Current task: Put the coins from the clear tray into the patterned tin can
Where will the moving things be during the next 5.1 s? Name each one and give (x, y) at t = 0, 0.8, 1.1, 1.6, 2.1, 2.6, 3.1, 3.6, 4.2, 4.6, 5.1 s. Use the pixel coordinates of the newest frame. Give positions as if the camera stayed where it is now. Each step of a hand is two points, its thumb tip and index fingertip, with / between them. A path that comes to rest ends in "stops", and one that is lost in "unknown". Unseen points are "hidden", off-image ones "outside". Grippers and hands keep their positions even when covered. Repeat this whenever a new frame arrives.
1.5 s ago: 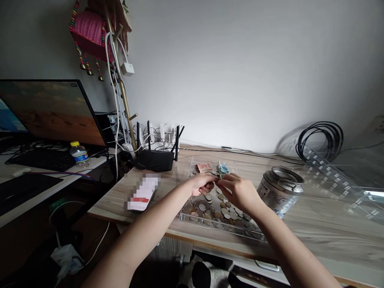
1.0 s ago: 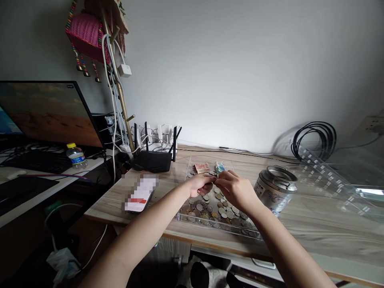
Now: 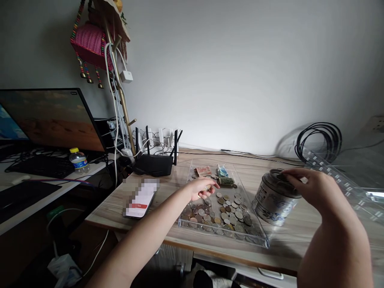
handful of coins: (208, 190) (205, 182) (207, 187) (210, 195) (206, 188) (206, 186) (202, 201) (204, 203) (211, 189) (207, 188) hidden
left hand: (217, 183)/(219, 187) (210, 174)/(213, 179) (214, 182)/(215, 184) (219, 182)/(219, 193) (212, 179)/(210, 184) (209, 183)/(216, 179) (201, 187)/(206, 184) (207, 196)/(208, 189) (216, 188)/(224, 185) (213, 181)/(217, 184) (213, 181)/(214, 183)
right hand: (286, 177)/(283, 174) (214, 195)/(207, 191) (208, 197)/(208, 198) (216, 188)/(218, 190) (255, 167)/(253, 165) (283, 176)/(283, 174) (283, 179)/(278, 176) (227, 200)/(220, 190) (219, 190)/(218, 189) (216, 188)/(217, 187) (286, 176)/(284, 174)

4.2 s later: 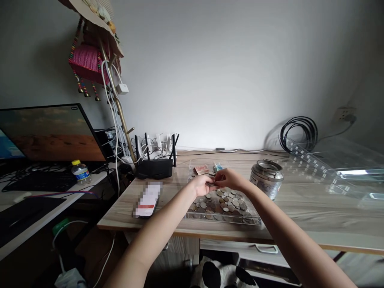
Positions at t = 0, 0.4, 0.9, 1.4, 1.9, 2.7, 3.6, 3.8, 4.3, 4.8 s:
left hand: (214, 182)/(220, 178) (211, 177)/(215, 179) (211, 176)/(212, 177) unknown
right hand: (217, 183)/(215, 183) (214, 181)/(214, 180) (268, 165)/(267, 164) (246, 177)/(244, 175) (222, 219)/(225, 222) (217, 183)/(212, 180) (269, 166)/(265, 166) (268, 166)/(266, 165) (214, 184)/(208, 184) (227, 171)/(226, 172)

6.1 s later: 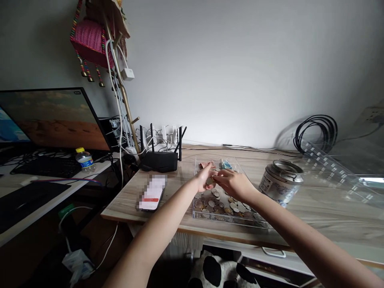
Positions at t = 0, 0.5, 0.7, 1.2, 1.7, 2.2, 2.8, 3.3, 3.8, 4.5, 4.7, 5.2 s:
left hand: (211, 162)/(220, 175) (215, 168)/(221, 178) stops
right hand: (218, 182)/(214, 180) (254, 165)/(247, 160) (284, 164)/(281, 160) (286, 167)/(281, 166) (218, 186)/(214, 183) (229, 177)/(227, 179) (285, 166)/(286, 165) (283, 164)/(281, 159) (211, 188)/(207, 178) (228, 204)/(222, 186) (233, 212)/(227, 195) (232, 206)/(231, 202)

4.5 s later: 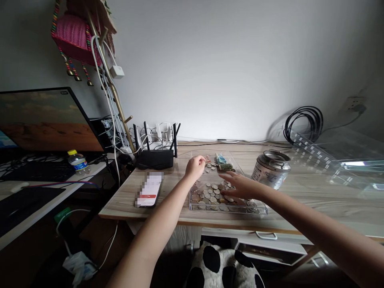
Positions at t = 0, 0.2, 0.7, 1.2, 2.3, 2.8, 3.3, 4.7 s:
right hand: (222, 194)/(217, 178) (227, 201)/(222, 187) (226, 196)/(226, 193) (226, 195)/(235, 202) (226, 197)/(219, 188) (231, 203)/(225, 202) (210, 174)/(211, 173) (208, 174)/(210, 173)

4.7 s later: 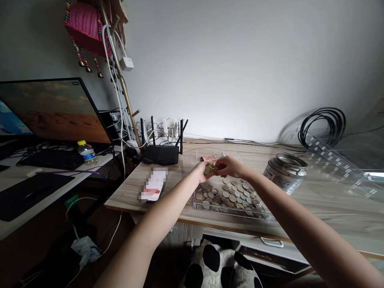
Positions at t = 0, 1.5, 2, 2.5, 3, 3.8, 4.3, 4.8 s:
left hand: (211, 163)/(213, 164) (215, 166)/(218, 168) (215, 163)/(217, 165) (215, 164)/(213, 166) (219, 169)/(217, 168) (219, 168)/(220, 172) (215, 166)/(218, 168) (217, 164)/(219, 166)
right hand: (216, 174)/(217, 173) (292, 162)/(289, 162) (220, 174)/(218, 174) (216, 171)/(215, 174) (216, 172)/(215, 174) (287, 160)/(288, 160) (257, 161)/(254, 160) (216, 175)/(214, 174)

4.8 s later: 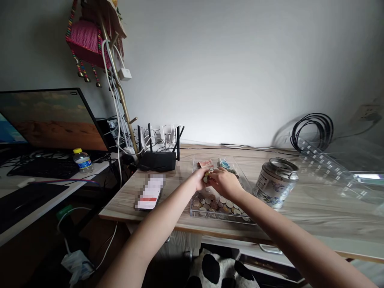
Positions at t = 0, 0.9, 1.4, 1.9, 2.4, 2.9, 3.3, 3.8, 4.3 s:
handful of gold and silver coins: (207, 176) (211, 177) (211, 179) (214, 179) (213, 181) (210, 177) (210, 178) (211, 180) (214, 180)
small coin: (210, 174) (277, 156) (279, 164) hidden hidden hidden hidden hidden hidden
small coin: hidden hidden hidden (216, 178) (219, 177) (270, 158) (279, 162) hidden hidden
left hand: (212, 169)/(214, 171) (215, 170)/(217, 177) (215, 173)/(217, 178) (217, 177)/(220, 180) (221, 174)/(223, 179) (212, 173)/(217, 174) (214, 171)/(216, 174) (219, 171)/(216, 178) (223, 174)/(221, 180)
right hand: (211, 180)/(210, 179) (275, 158)/(277, 155) (284, 166)/(281, 165) (244, 170)/(240, 170) (221, 177)/(218, 177) (272, 157)/(272, 155) (283, 163)/(281, 161) (245, 170)/(242, 169) unknown

